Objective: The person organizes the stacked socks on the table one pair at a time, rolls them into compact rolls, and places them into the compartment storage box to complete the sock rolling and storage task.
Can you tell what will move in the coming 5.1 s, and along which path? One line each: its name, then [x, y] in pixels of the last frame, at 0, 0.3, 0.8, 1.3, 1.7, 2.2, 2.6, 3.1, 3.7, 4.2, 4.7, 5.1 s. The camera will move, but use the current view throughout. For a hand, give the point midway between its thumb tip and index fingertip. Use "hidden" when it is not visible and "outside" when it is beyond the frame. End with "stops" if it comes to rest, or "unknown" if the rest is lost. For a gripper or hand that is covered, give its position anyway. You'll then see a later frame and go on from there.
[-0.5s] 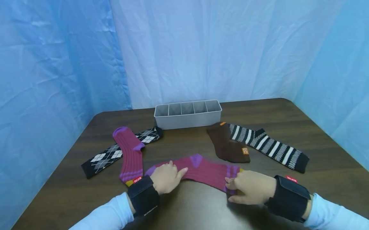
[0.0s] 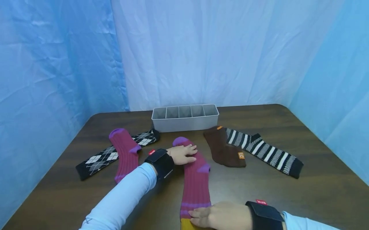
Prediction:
left hand: [194, 154] [186, 152] [187, 144] [185, 187] [180, 218] [186, 217] [187, 212] [187, 209] [187, 206] [189, 202] [188, 207] [187, 206]
right hand: outside outside [193, 216] [200, 209] [200, 220] [207, 222] [205, 221] [203, 210] [206, 208] [204, 202] [204, 209] [204, 209]

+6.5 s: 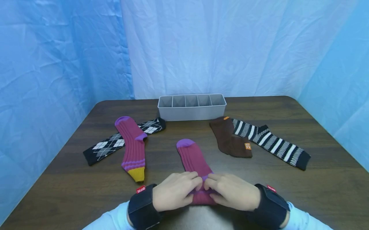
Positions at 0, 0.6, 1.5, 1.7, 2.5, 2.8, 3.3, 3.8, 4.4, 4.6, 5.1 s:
magenta ribbed socks with yellow cuffs: [197, 170] [197, 171] [198, 175] [198, 175] [198, 176] [199, 176] [200, 181] stops
left hand: [193, 193] [193, 199] [195, 200] [194, 203] [198, 196] [197, 205] [194, 202] [195, 195] [198, 191] [197, 194] [194, 191]
right hand: [208, 195] [210, 201] [207, 204] [210, 206] [207, 196] [206, 196] [204, 204] [203, 201] [204, 193] [203, 191] [207, 197]

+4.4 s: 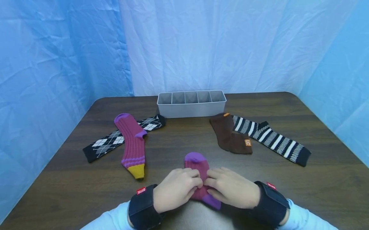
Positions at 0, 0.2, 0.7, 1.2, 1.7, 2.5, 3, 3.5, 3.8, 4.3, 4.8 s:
magenta ribbed socks with yellow cuffs: [202, 179] [201, 178] [201, 178] [203, 183] [201, 181] [200, 183] [202, 194] [204, 197] [204, 195] [200, 190] [204, 183]
left hand: [197, 188] [197, 191] [193, 188] [195, 190] [194, 187] [193, 192] [193, 196] [196, 200] [195, 198] [195, 186] [197, 184]
right hand: [204, 190] [203, 188] [206, 194] [205, 190] [206, 184] [205, 187] [208, 201] [209, 202] [206, 192] [206, 192] [204, 180]

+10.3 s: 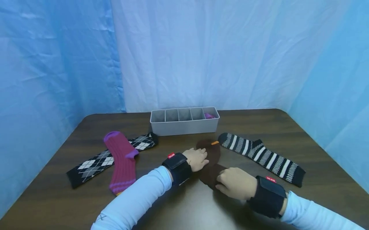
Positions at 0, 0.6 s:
brown socks with orange tags: [211, 165] [193, 177]
left hand: [206, 156] [190, 159]
right hand: [217, 186] [190, 210]

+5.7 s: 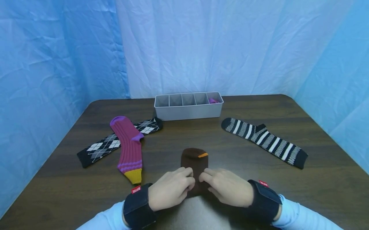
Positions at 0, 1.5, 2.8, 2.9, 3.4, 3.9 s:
brown socks with orange tags: [195, 172] [194, 183] [196, 188] [196, 189] [198, 185] [198, 189]
left hand: [188, 191] [195, 193] [192, 191] [192, 189] [192, 193] [192, 188]

